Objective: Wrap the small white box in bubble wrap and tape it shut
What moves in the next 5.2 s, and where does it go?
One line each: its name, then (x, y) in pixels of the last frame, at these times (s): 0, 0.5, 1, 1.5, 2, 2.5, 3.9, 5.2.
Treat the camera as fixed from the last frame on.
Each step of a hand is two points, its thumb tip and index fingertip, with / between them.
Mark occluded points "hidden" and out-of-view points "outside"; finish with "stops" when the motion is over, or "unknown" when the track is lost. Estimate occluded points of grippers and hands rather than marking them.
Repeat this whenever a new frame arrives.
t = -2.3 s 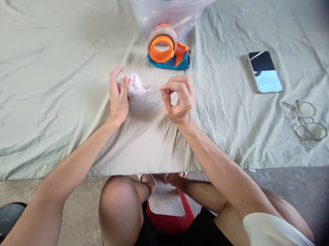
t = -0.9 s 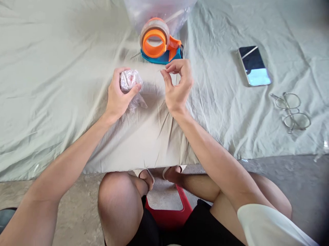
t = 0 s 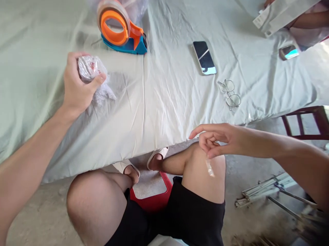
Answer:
small white box with red logo: (90, 69) (93, 71) (90, 71) (92, 75) (92, 67) (115, 72) (124, 70) (127, 66)
bubble wrap sheet: (96, 79) (97, 79) (95, 77) (103, 87) (103, 84) (121, 88) (127, 78) (126, 95)
strip of clear tape: (210, 167) (193, 129) (194, 139) hidden hidden hidden hidden hidden
left hand: (110, 78)/(91, 58) (110, 79)/(91, 58) (109, 79)/(91, 58) (117, 79)/(109, 72) (110, 79)/(103, 58) (122, 90)/(121, 75) (117, 90)/(122, 79) (115, 96)/(117, 77)
right hand: (195, 149)/(190, 139) (191, 134)/(192, 128) (180, 132)/(186, 116) (125, 73)/(119, 75) (124, 96)/(111, 80) (129, 86)/(123, 81) (127, 82)/(122, 71) (132, 87)/(122, 69)

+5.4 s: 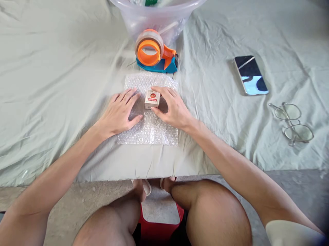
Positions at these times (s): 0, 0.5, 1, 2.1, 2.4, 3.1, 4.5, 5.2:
small white box with red logo: (152, 100) (194, 78) (200, 80) stops
left hand: (140, 115)/(142, 96) (138, 110)/(139, 95) (139, 113)/(140, 97) (134, 107)/(140, 94) (135, 107)/(140, 96) (134, 107)/(140, 97) (137, 111)/(140, 97) (137, 112)/(139, 96)
right hand: (150, 109)/(147, 91) (190, 82)/(193, 66) (186, 78)/(185, 65) (158, 100)/(157, 88) (158, 101)/(156, 90) (164, 96)/(160, 96) (196, 66)/(193, 68) (217, 84)/(235, 62)

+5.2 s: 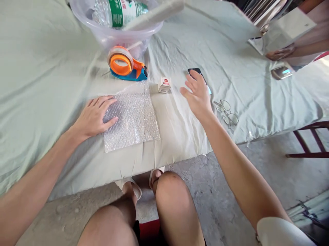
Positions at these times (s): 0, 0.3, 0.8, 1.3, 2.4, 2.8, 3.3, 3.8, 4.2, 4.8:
small white box with red logo: (164, 85) (164, 86) (126, 110) (129, 105) (130, 106) (130, 106) (128, 107) stops
left hand: (117, 116)/(117, 102) (118, 118)/(118, 103) (120, 119)/(118, 102) (118, 119)/(117, 99) (112, 111)/(118, 106) (126, 114)/(121, 95) (126, 115)/(121, 105) (120, 109)/(118, 101) (112, 103)/(118, 103) (114, 105)/(116, 99)
right hand: (177, 90)/(185, 74) (160, 93)/(159, 80) (129, 118)/(116, 105) (131, 114)/(122, 98) (138, 99)/(138, 93) (141, 100)/(136, 93) (147, 101)/(142, 95) (145, 94)/(146, 90) (143, 90)/(144, 87) (126, 112)/(121, 108)

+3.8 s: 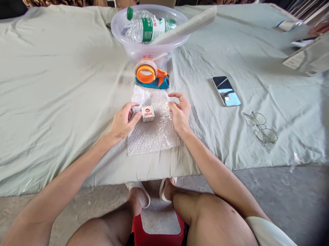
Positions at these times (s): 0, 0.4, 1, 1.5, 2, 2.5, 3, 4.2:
bubble wrap sheet: (152, 121) (155, 121) (146, 125) (143, 126) (145, 125) (143, 124) (142, 125) (150, 131)
left hand: (141, 114)/(140, 107) (134, 109)/(140, 109) (136, 111)/(138, 105) (141, 111)/(139, 103) (141, 111)/(145, 107) (144, 111)/(137, 103) (148, 114)/(142, 100) (142, 124)/(152, 115)
right hand: (166, 102)/(167, 98) (166, 98)/(166, 95) (146, 118)/(142, 113) (143, 120)/(141, 115) (147, 116)/(145, 117) (145, 114)/(153, 99) (146, 115)/(148, 93) (158, 119)/(149, 115)

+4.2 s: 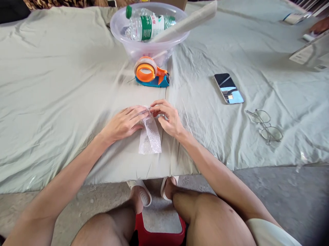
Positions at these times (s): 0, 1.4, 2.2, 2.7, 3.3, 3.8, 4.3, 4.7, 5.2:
bubble wrap sheet: (149, 129) (145, 120) (147, 118) (144, 117) (145, 119) (142, 119) (145, 120) (145, 121) (147, 123)
left hand: (142, 123)/(152, 114) (141, 120)/(146, 114) (146, 119)/(143, 117) (142, 114)/(138, 111) (141, 117)/(146, 116) (134, 118)/(136, 112) (135, 119)/(139, 119) (133, 122)/(146, 111) (140, 121)/(154, 113)
right hand: (158, 118)/(149, 114) (147, 129)/(147, 125) (147, 121)/(150, 122) (144, 121)/(151, 119) (148, 117)/(145, 115) (148, 118)/(148, 115) stops

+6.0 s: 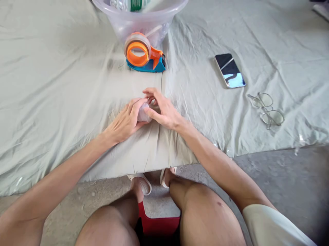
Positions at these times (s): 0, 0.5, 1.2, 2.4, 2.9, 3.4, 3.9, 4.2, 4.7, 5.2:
small white box with red logo: (144, 113) (139, 122) (142, 125) (142, 124) (143, 123) (142, 120) (140, 121) (140, 121) (138, 123) (142, 122)
bubble wrap sheet: (144, 113) (140, 121) (143, 124) (142, 124) (144, 123) (143, 119) (141, 121) (141, 121) (139, 123) (142, 122)
strip of clear tape: (215, 145) (215, 145) (215, 145) (230, 152) (215, 110) (144, 107) (140, 111) (140, 112) (141, 115) (143, 116)
left hand: (147, 120)/(148, 100) (143, 124)/(142, 120) (147, 127)/(145, 124) (146, 128)/(147, 125) (144, 126)/(149, 124) (143, 122)/(143, 122) (142, 122)/(140, 123) (142, 122)/(140, 124) (145, 123)/(136, 109) (142, 125)/(147, 110)
right hand: (141, 109)/(141, 98) (142, 134)/(140, 113) (205, 163)/(218, 152) (247, 148)/(248, 151) (223, 113)/(223, 114) (147, 107)/(145, 110) (142, 110)/(139, 114) (143, 112)/(140, 117) (145, 116)/(139, 122) (148, 129)/(139, 123)

